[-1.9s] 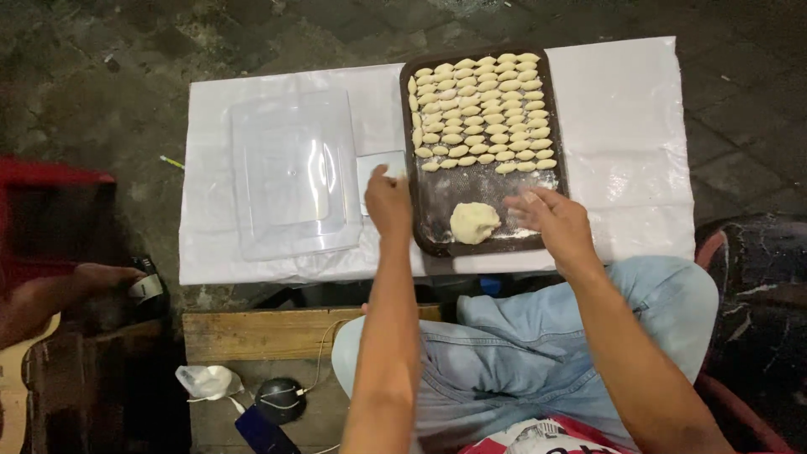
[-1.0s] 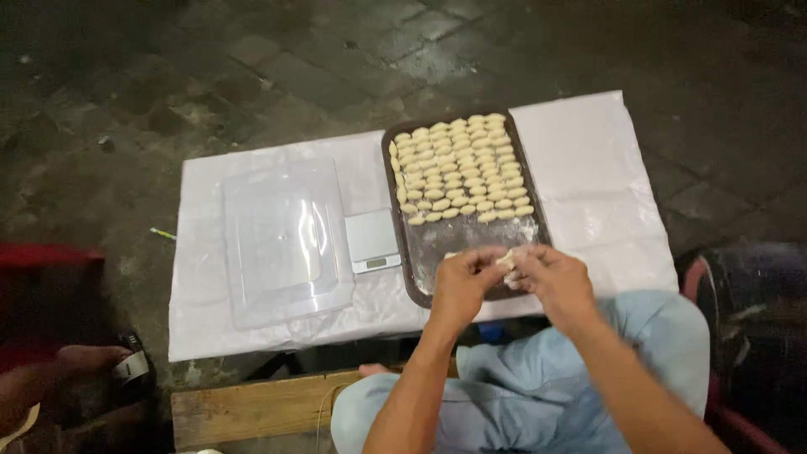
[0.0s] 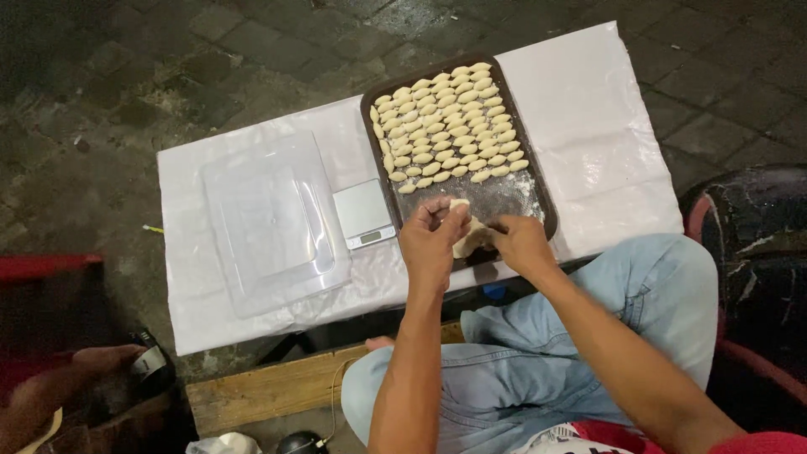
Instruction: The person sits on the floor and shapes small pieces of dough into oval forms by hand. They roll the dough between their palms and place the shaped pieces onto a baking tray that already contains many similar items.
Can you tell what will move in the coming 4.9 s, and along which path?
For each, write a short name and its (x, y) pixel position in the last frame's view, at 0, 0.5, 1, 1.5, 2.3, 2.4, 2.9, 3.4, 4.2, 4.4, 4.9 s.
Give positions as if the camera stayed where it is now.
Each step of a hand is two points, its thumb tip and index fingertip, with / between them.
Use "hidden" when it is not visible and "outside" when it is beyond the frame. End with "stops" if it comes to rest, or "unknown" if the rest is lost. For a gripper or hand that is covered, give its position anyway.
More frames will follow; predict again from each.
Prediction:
small oval dough piece: (459, 206) (464, 211) (490, 219) (488, 216) (482, 219) hidden hidden hidden hidden hidden hidden
left hand: (463, 208)/(453, 203) (466, 211)/(455, 203) (497, 224)/(495, 209) (497, 215)/(490, 216) (500, 221)/(498, 208) (526, 237)/(520, 233) (486, 227)/(494, 242) (454, 218)/(478, 223) (469, 209)/(494, 206) (473, 212)/(493, 206) (466, 225)/(467, 178)
right hand: (483, 233)/(482, 227) (492, 223)/(490, 221) (500, 235)/(491, 212) (496, 238)/(504, 207) (516, 211)/(506, 174) (519, 196)/(513, 148) (475, 220)/(457, 157) (464, 247)/(456, 197) (451, 275)/(452, 217) (472, 218)/(471, 153) (470, 247)/(465, 192)

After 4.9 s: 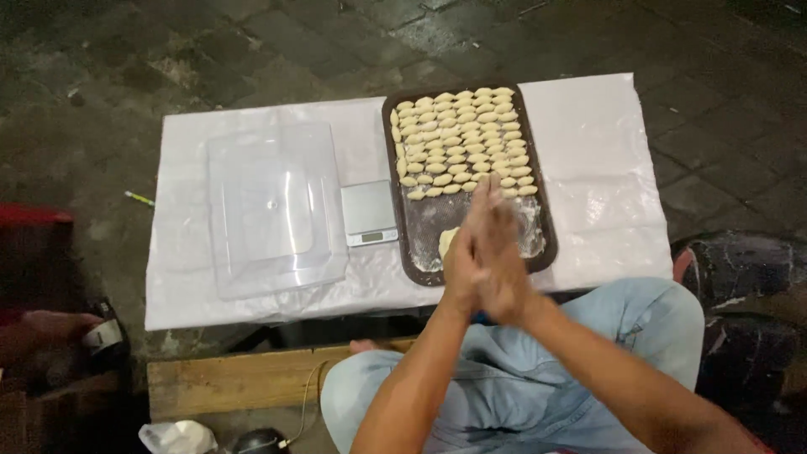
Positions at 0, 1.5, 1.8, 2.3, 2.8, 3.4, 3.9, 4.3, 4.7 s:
small oval dough piece: hidden hidden hidden hidden (467, 239) (457, 227) (478, 196) stops
left hand: (483, 231)/(489, 185) (435, 202)/(480, 182) (431, 209)/(486, 185) (455, 216)/(485, 182) (408, 206)/(462, 170) (390, 209)/(432, 165) (376, 205)/(397, 175) (383, 205)/(402, 176) (384, 205)/(400, 177)
right hand: (485, 252)/(490, 197) (502, 247)/(484, 174) (511, 237)/(500, 176) (504, 234)/(494, 173) (527, 186)/(496, 145) (460, 237)/(461, 220) (476, 200)/(480, 189) stops

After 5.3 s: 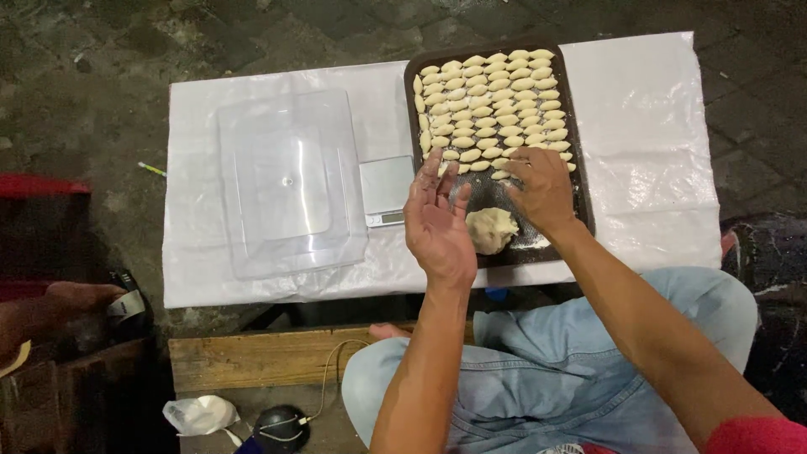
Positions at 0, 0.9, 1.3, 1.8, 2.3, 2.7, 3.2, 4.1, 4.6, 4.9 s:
small oval dough piece: hidden hidden hidden hidden hidden (522, 230) (524, 242) (556, 223) (527, 233) (523, 225)
left hand: (414, 189)/(431, 158) (484, 191)/(473, 182) (499, 242)/(483, 204) (498, 235)/(490, 204) (507, 239)/(500, 207) (510, 237)/(504, 207) (505, 237)/(508, 209) (510, 243)/(508, 203) (512, 233)/(505, 204) (511, 235)/(509, 207)
right hand: (506, 185)/(506, 171) (509, 199)/(503, 180) (510, 234)/(504, 214) (516, 230)/(517, 214) (513, 230)/(524, 215) (517, 227)/(519, 217) (514, 225)/(523, 218) (558, 231)/(561, 219) (527, 239)/(537, 210) (515, 236)/(523, 217)

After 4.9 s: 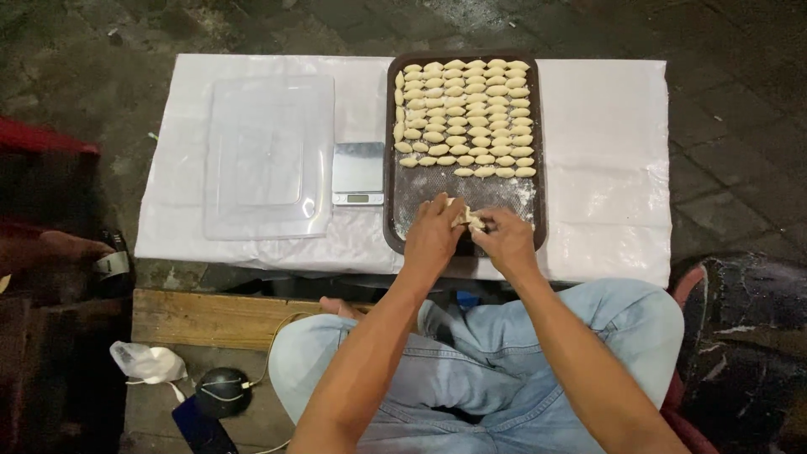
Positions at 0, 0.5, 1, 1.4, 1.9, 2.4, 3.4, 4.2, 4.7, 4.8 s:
small oval dough piece: (477, 222) (512, 222) (497, 221) (477, 208) hidden hidden (485, 235) hidden hidden hidden
left hand: (462, 229)/(462, 201) (464, 232)/(458, 191) (493, 235)/(489, 209) (477, 210)/(475, 203) (361, 172)/(358, 164) (364, 165)/(359, 164) (481, 230)/(476, 225) (472, 218)/(483, 210) (488, 246)/(482, 223) (469, 229)/(476, 216)
right hand: (467, 231)/(477, 215) (509, 226)/(515, 217) (492, 216)/(495, 216) (497, 215)/(489, 204) (486, 217)/(496, 219) (496, 242)/(493, 248) (497, 236)/(491, 231) (474, 244)/(484, 209) (459, 236)/(465, 170) (458, 244)/(475, 183)

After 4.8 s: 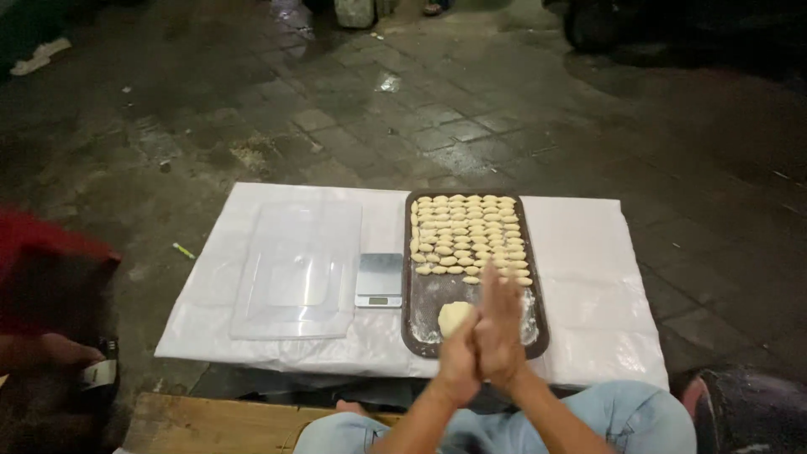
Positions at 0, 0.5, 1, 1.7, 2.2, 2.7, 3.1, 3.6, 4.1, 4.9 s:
left hand: (482, 320)/(488, 310) (475, 352)/(468, 308) (480, 315)/(490, 311) (473, 306)/(490, 304) (453, 281)/(477, 279) (456, 301)/(467, 270) (433, 280)/(467, 266) (433, 286)/(467, 269) (417, 283)/(468, 262) (392, 279)/(436, 251)
right hand: (483, 323)/(493, 273) (468, 336)/(481, 300) (474, 309)/(478, 254) (480, 307)/(484, 257) (469, 323)/(466, 268) (494, 287)/(484, 244) (475, 308)/(471, 263) (480, 279)/(485, 245) (475, 251)/(479, 221) (449, 304)/(449, 277)

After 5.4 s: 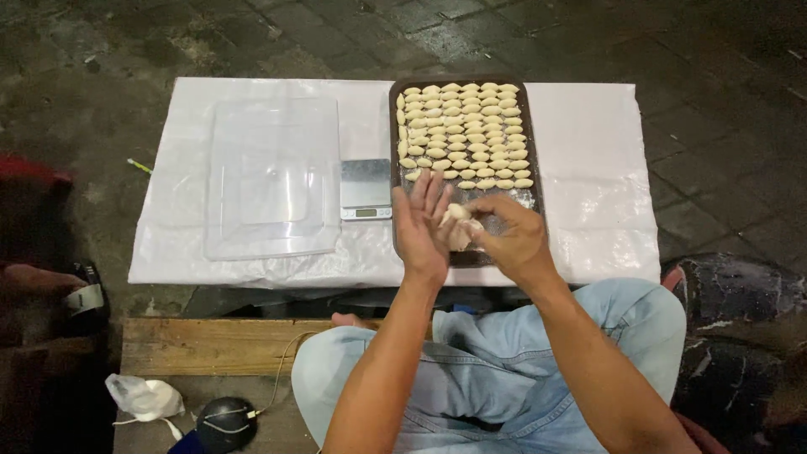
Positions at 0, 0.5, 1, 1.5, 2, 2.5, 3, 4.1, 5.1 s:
small oval dough piece: (458, 212) (472, 209) (470, 188) (448, 188) (447, 191) (446, 187) (448, 188) (455, 186) (455, 186)
small torn dough piece: hidden hidden hidden hidden hidden hidden hidden (482, 229) (526, 212)
left hand: (405, 189)/(430, 168) (474, 210)/(468, 202) (428, 187)/(418, 183) (416, 191)/(413, 184) (420, 193)/(415, 186) (422, 192)/(418, 185) (421, 191)/(418, 184) (468, 253)/(468, 212) (477, 234)/(461, 189)
right hand: (460, 227)/(466, 208) (473, 222)/(477, 201) (473, 201)/(475, 185) (456, 195)/(451, 183) (456, 197)/(454, 185) (453, 200)/(452, 188) (454, 196)/(453, 185) (478, 236)/(479, 218) (525, 207)/(528, 202)

